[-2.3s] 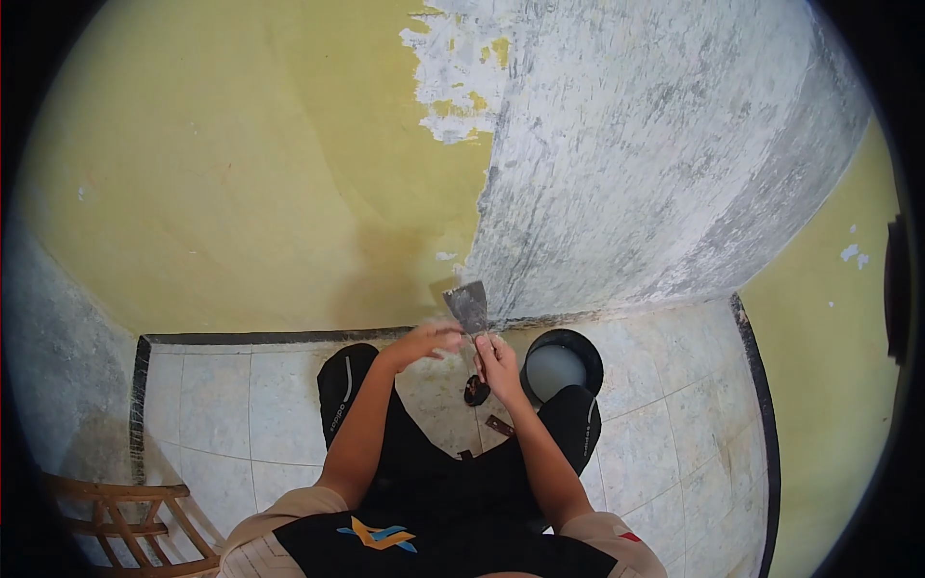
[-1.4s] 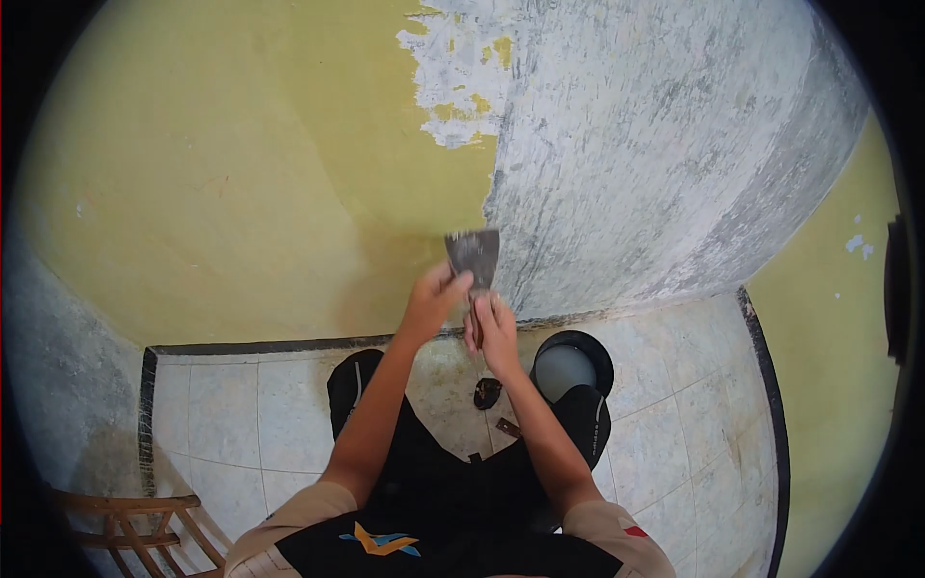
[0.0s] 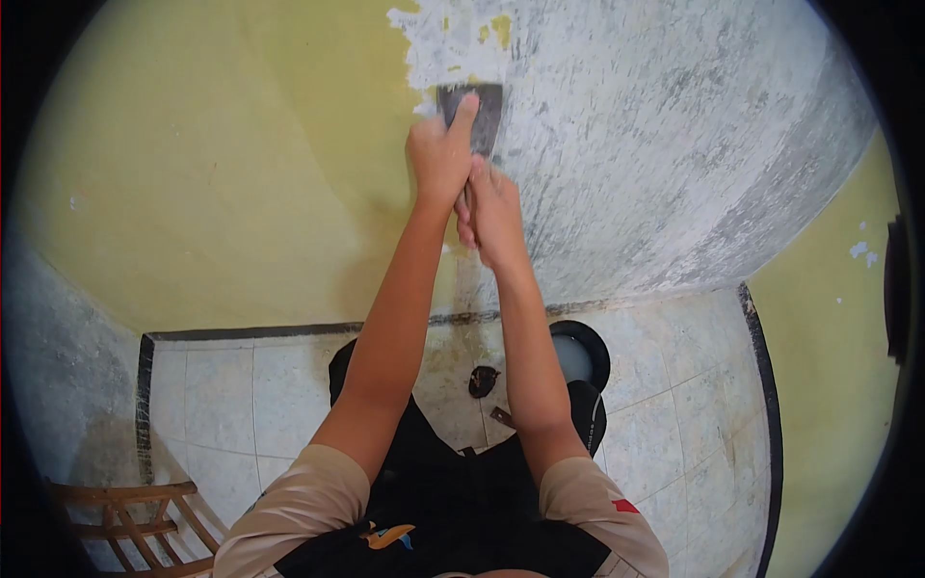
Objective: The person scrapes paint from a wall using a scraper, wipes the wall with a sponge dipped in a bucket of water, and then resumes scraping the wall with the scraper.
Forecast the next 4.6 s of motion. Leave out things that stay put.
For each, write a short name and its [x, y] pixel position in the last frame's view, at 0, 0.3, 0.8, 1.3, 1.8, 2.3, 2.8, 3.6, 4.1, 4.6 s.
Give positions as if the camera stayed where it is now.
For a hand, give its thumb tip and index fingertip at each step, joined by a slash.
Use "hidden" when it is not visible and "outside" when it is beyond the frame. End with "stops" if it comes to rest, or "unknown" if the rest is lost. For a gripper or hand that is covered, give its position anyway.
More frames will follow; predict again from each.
metal paint scraper with wooden handle: [478, 133] [474, 148] [473, 134] [469, 144] [464, 143] [465, 151] [471, 147] [468, 142] [467, 133] [460, 154]
left hand: [473, 102]/[451, 149] [470, 110]/[449, 157] [465, 98]/[443, 146] [460, 110]/[442, 157] [456, 105]/[440, 154] [457, 114]/[443, 161] [463, 109]/[448, 159] [456, 103]/[435, 155] [456, 95]/[442, 147] [453, 114]/[433, 165]
right hand: [478, 159]/[461, 188] [474, 169]/[459, 200] [476, 158]/[464, 190] [467, 169]/[457, 197] [465, 164]/[453, 197] [467, 171]/[454, 200] [480, 164]/[467, 200] [466, 161]/[457, 196] [468, 154]/[457, 188] [459, 172]/[445, 201]

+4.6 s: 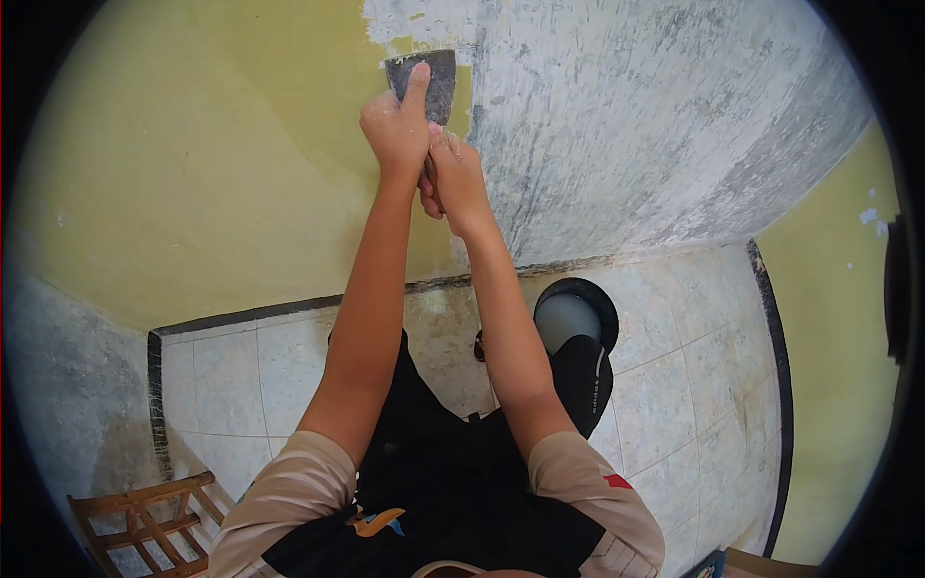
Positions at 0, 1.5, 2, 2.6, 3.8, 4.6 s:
metal paint scraper with wooden handle: [434, 105] [414, 116] [402, 84] [401, 97] [397, 89] [395, 116]
left hand: [423, 65]/[407, 120] [400, 84]/[400, 126] [395, 53]/[396, 95] [384, 63]/[389, 106] [380, 59]/[387, 101] unknown
right hand: [435, 124]/[422, 157] [419, 135]/[414, 172] [408, 107]/[404, 147] [405, 120]/[407, 159] [399, 112]/[399, 153] [398, 131]/[395, 171]

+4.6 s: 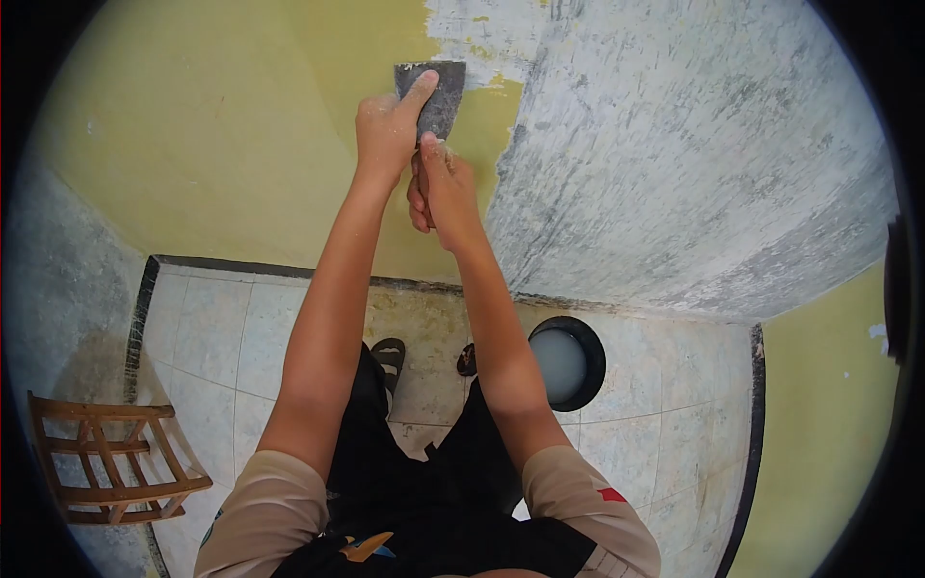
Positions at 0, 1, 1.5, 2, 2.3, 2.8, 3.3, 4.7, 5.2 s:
metal paint scraper with wooden handle: [435, 116] [476, 207] [508, 196] [492, 123] [495, 122] [496, 118] stops
right hand: [434, 132]/[420, 172] [489, 251]/[459, 257] [506, 232]/[474, 229] [491, 154]/[466, 161] [494, 153]/[469, 159] [493, 147]/[468, 160] [496, 142]/[467, 154] [500, 142]/[474, 161] [500, 142]/[473, 160]

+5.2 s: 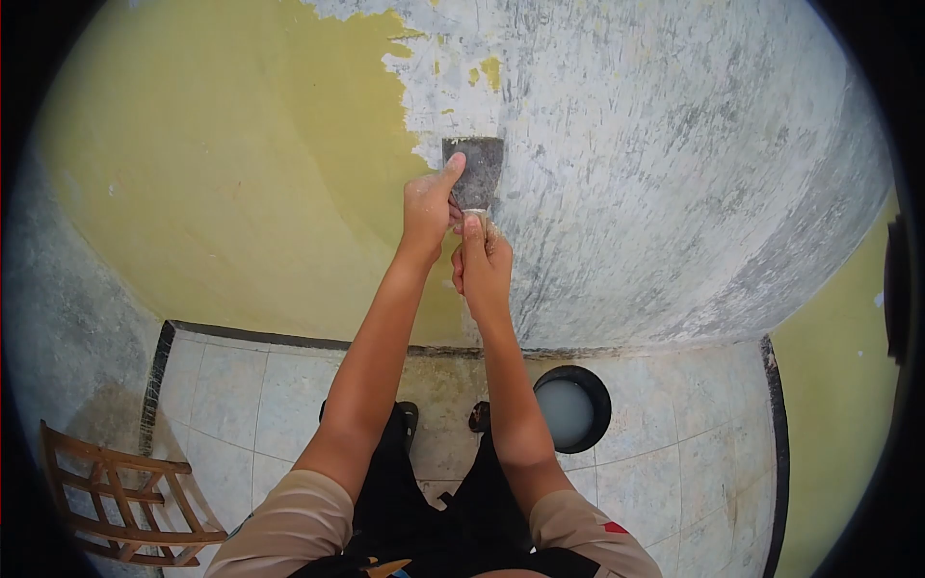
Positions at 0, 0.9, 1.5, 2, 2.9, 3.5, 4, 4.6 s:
metal paint scraper with wooden handle: [473, 191] [474, 203] [480, 201] [484, 209] [489, 152] [492, 160] [503, 116] [489, 318]
left hand: [458, 160]/[460, 197] [460, 168]/[461, 206] [471, 169]/[465, 206] [475, 174]/[473, 213] [484, 112]/[473, 152] [484, 124]/[479, 163] [491, 89]/[481, 128] [451, 348]/[447, 319]
right hand: [474, 216]/[455, 234] [474, 224]/[455, 240] [479, 225]/[461, 241] [485, 229]/[468, 247] [491, 172]/[469, 195] [495, 182]/[469, 203] [503, 148]/[473, 168] [498, 329]/[476, 337]

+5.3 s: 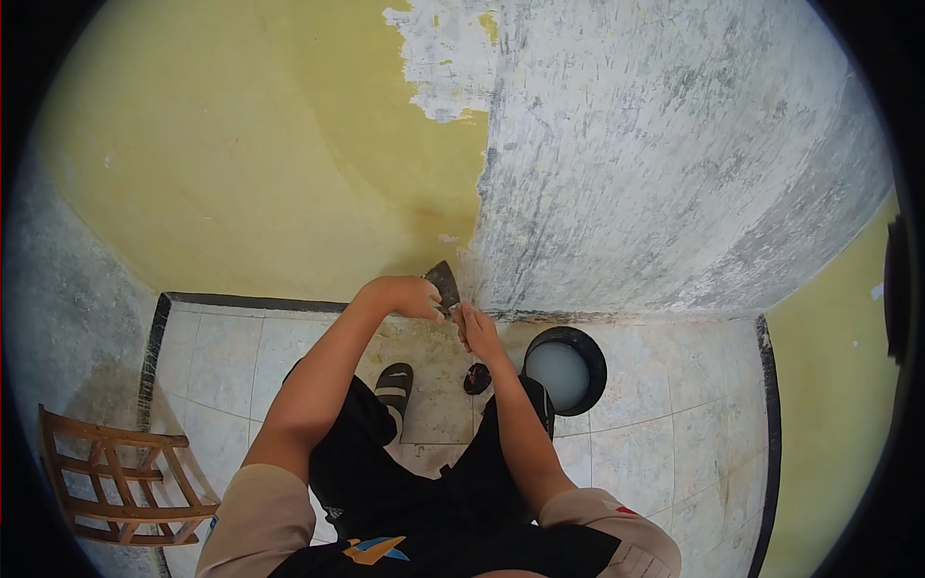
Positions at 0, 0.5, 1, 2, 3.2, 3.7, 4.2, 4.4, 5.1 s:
metal paint scraper with wooden handle: [447, 293] [439, 294] [461, 272] [448, 266] [438, 264] [439, 274] [441, 276] [436, 281] [400, 317]
dark sponge: [477, 379] [477, 379] [477, 379] [484, 369] [555, 372] [563, 359] [566, 358] [570, 340] [438, 14]
left hand: [442, 324]/[437, 302] [438, 319]/[430, 299] [470, 291]/[459, 296] [448, 288]/[439, 258] [443, 283]/[430, 260] [443, 292]/[431, 277] [440, 298]/[429, 273] [437, 302]/[418, 282] [402, 339]/[379, 320]
right hand: [466, 303]/[456, 324] [457, 306]/[452, 327] [480, 296]/[444, 305] [463, 381]/[478, 362] [547, 377]/[557, 371] [553, 356]/[559, 353] [562, 353]/[563, 354] [567, 331]/[580, 326] [419, 28]/[439, 14]

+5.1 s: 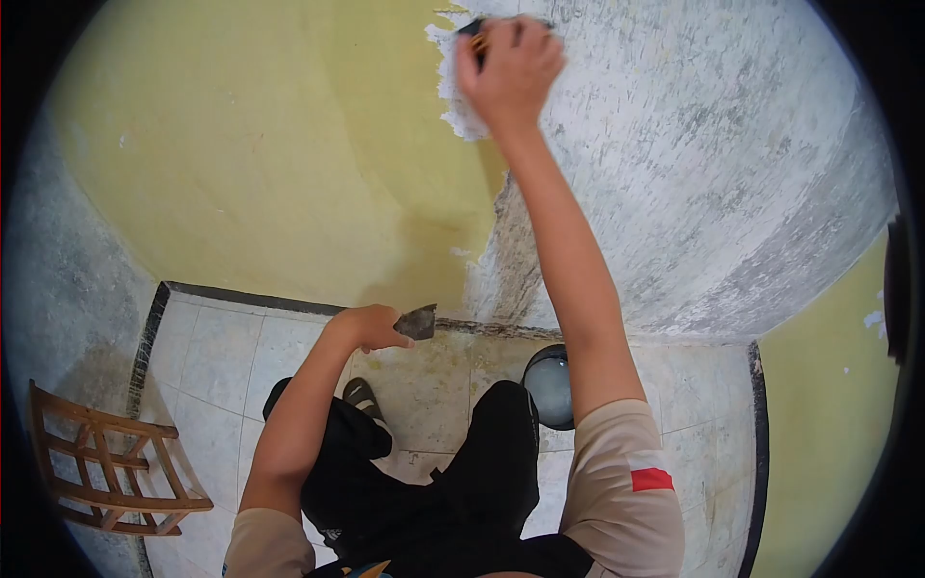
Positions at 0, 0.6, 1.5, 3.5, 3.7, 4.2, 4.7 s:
metal paint scraper with wooden handle: [410, 325] [396, 322] [376, 307] [410, 320] [406, 318] [366, 308] [390, 312]
dark sponge: [486, 40] [372, 48] [510, 141] hidden [315, 40] [444, 202] [437, 328]
left hand: [412, 346]/[389, 327] [397, 347]/[370, 333] [378, 330]/[354, 319] [409, 337]/[382, 325] [407, 339]/[382, 327] [372, 331]/[347, 322] [391, 333]/[363, 323]
right hand: [460, 49]/[481, 38] [375, 62]/[383, 49] [477, 158]/[491, 150] outside [303, 64]/[307, 53] [442, 205]/[447, 197] [438, 339]/[436, 326]

